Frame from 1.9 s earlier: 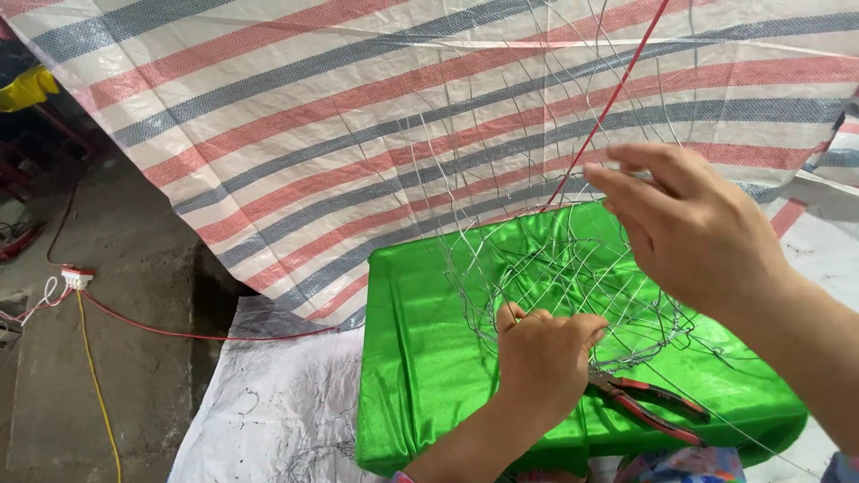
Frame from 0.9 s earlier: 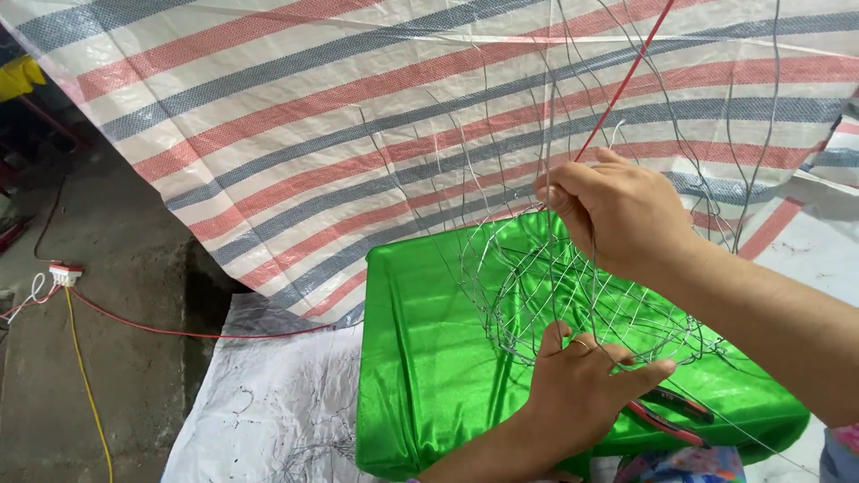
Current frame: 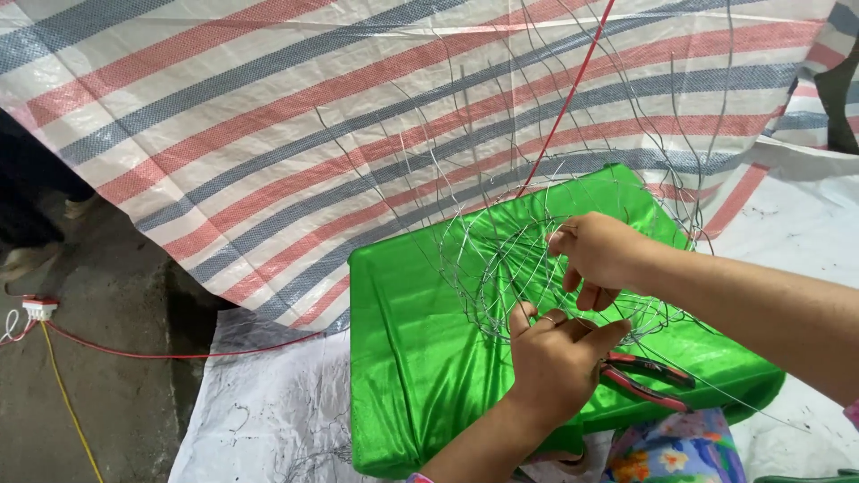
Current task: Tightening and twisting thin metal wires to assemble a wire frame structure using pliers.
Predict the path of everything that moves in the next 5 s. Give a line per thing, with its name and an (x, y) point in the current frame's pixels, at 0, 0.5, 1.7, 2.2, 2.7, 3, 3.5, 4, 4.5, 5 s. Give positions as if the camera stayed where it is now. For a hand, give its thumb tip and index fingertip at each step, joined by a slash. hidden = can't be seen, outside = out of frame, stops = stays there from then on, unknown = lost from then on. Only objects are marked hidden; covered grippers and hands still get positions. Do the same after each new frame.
left hand: (610, 338)/(625, 327) (590, 324)/(595, 326) (596, 310)/(595, 291) (589, 302)/(591, 285) (609, 286)/(606, 258) (603, 291)/(603, 263) (598, 288)/(596, 257) (592, 280)/(600, 260) (578, 267)/(563, 268) (584, 287)/(581, 290)
right hand: (549, 235)/(553, 260) (607, 319)/(592, 274) (658, 442)/(679, 457) (634, 362)/(619, 354) (585, 416)/(578, 417) (592, 453)/(587, 459) (608, 406)/(583, 375) (633, 358)/(611, 345) (665, 324)/(630, 327) (631, 343)/(604, 340)

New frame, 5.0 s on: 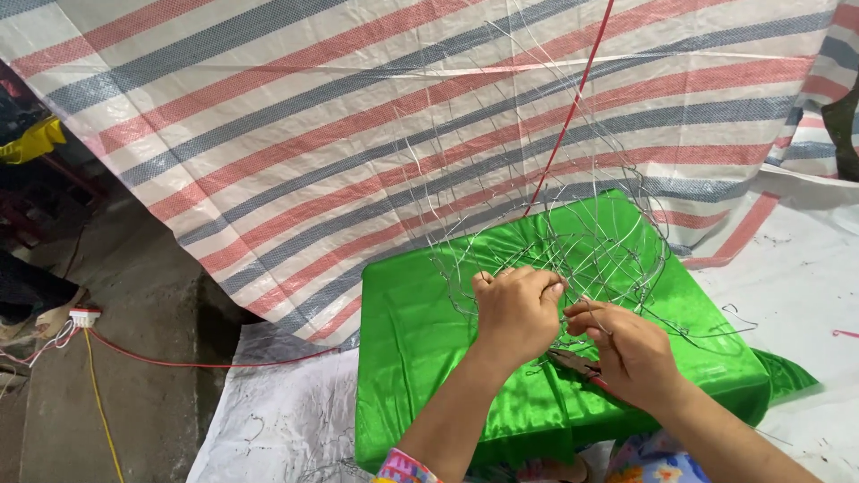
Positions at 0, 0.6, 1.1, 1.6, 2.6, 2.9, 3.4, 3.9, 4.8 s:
silver wire basket frame: (553, 250) (549, 250) (556, 245) (556, 256) (548, 251) (548, 252) (550, 255) (552, 255) (567, 266)
left hand: (560, 287)/(560, 291) (554, 272)/(545, 300) (567, 269)/(561, 294) (566, 299)/(565, 311) (572, 288)/(564, 306) (577, 298)/(573, 312) (580, 305)/(574, 317) (551, 365)/(548, 343) (473, 319)/(462, 297)
right hand: (593, 331)/(574, 331) (587, 327)/(568, 336) (557, 354)/(542, 359) (563, 276)/(558, 301) (519, 187)/(497, 200) (511, 181)/(490, 191) (506, 168)/(485, 170) (539, 238)/(528, 215) (651, 299)/(666, 271)

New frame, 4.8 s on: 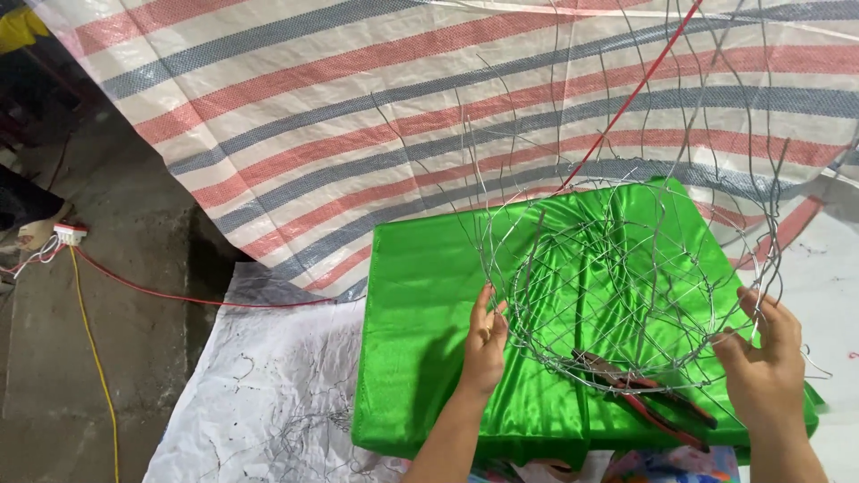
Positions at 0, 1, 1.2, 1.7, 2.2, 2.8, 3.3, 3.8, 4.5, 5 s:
silver wire basket frame: (624, 275) (547, 259) (535, 263) (533, 289) (514, 283) (556, 284) (550, 267) (548, 264) (566, 261) (578, 250)
left hand: (503, 318)/(489, 287) (476, 345)/(427, 303) (455, 351)/(425, 314) (396, 347)/(379, 323) (410, 321)/(403, 293) (443, 310)/(418, 282) (451, 300)/(419, 279) (441, 290)/(407, 283) (446, 312)/(439, 297) (435, 325)/(410, 302)
right hand: (726, 333)/(744, 298) (650, 276)/(668, 278) (640, 280)/(655, 282) (637, 298)/(644, 283) (592, 305)/(627, 270) (653, 313)/(671, 277) (644, 271)/(658, 247) (696, 281)/(645, 271) (616, 315)/(602, 307) (615, 320)/(600, 302)

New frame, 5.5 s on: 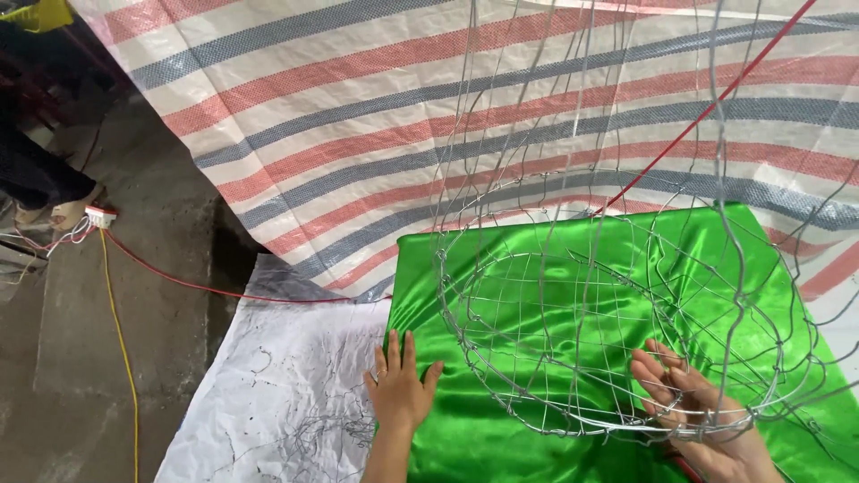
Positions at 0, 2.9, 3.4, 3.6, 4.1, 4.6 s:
silver wire basket frame: (615, 295) (582, 298) (602, 310) (602, 311) (589, 300) (575, 288)
left hand: (439, 361)/(406, 332) (327, 453)/(332, 407) (540, 380)/(463, 315) (536, 383)/(455, 324) (507, 365)/(441, 318) (496, 379)/(447, 346)
right hand: (672, 376)/(649, 349) (642, 365)/(627, 348) (702, 375)/(684, 365) (724, 394)/(698, 366) (712, 362)/(691, 351) (706, 331)/(696, 333)

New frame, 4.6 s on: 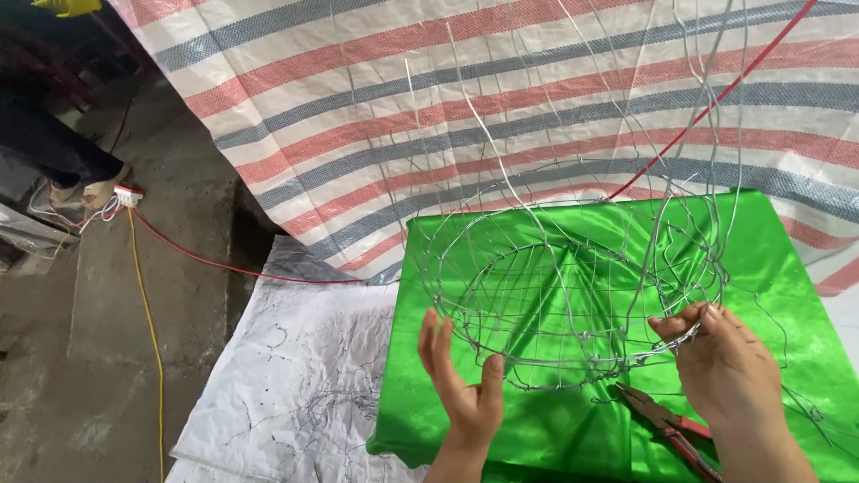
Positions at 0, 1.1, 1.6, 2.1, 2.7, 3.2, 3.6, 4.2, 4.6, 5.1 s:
silver wire basket frame: (574, 268) (591, 266) (597, 263) (610, 263) (613, 264) (604, 265) (600, 260) (580, 256) stops
left hand: (491, 353)/(445, 320) (553, 352)/(540, 320) (542, 326)/(543, 326) (570, 333)/(569, 322) (574, 342)/(580, 341) (559, 337)/(563, 326) (562, 341)/(571, 332) (539, 334)/(543, 325) (529, 336)/(533, 328) (523, 343)/(526, 336)
right hand: (707, 316)/(696, 318) (736, 299)/(707, 303) (740, 306)/(714, 296) (599, 379)/(589, 350) (601, 355)/(597, 348) (625, 394)/(620, 370) (650, 364)/(667, 334) (661, 361)/(684, 330) (643, 356)/(662, 324) (693, 337)/(725, 316)

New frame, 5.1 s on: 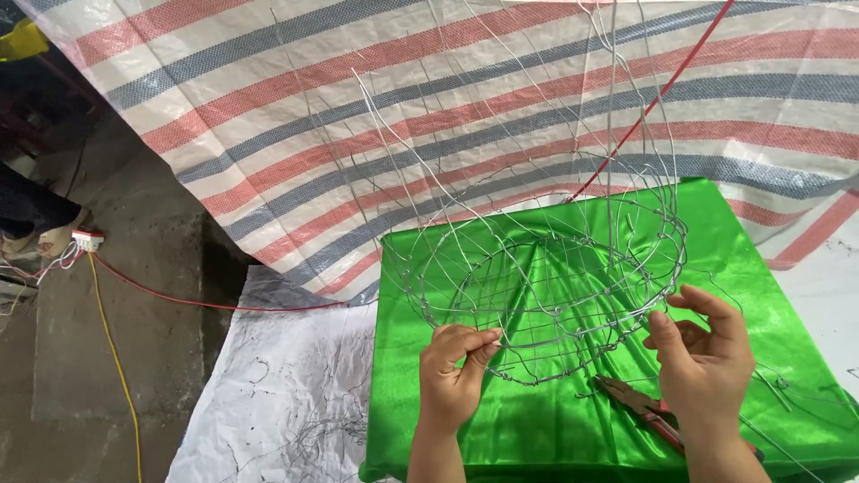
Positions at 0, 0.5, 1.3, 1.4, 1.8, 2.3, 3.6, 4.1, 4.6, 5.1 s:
silver wire basket frame: (540, 258) (543, 256) (547, 255) (547, 252) (562, 268) (551, 256) (593, 293) (587, 311) stops
left hand: (497, 345)/(499, 337) (496, 345)/(497, 340) (497, 344)/(497, 338) (499, 343)/(500, 337) (507, 352)/(503, 335) (456, 328)/(424, 295) (376, 291)/(403, 250) (406, 291)/(416, 267) (389, 295)/(418, 274) (423, 294)/(446, 289)
right hand: (654, 319)/(679, 296) (643, 327)/(659, 298) (658, 326)/(677, 290) (656, 333)/(682, 295) (652, 322)/(640, 302) (663, 302)/(640, 302) (702, 308)/(716, 299) (688, 315)/(698, 310) (663, 305)/(681, 301) (658, 318)/(672, 302)

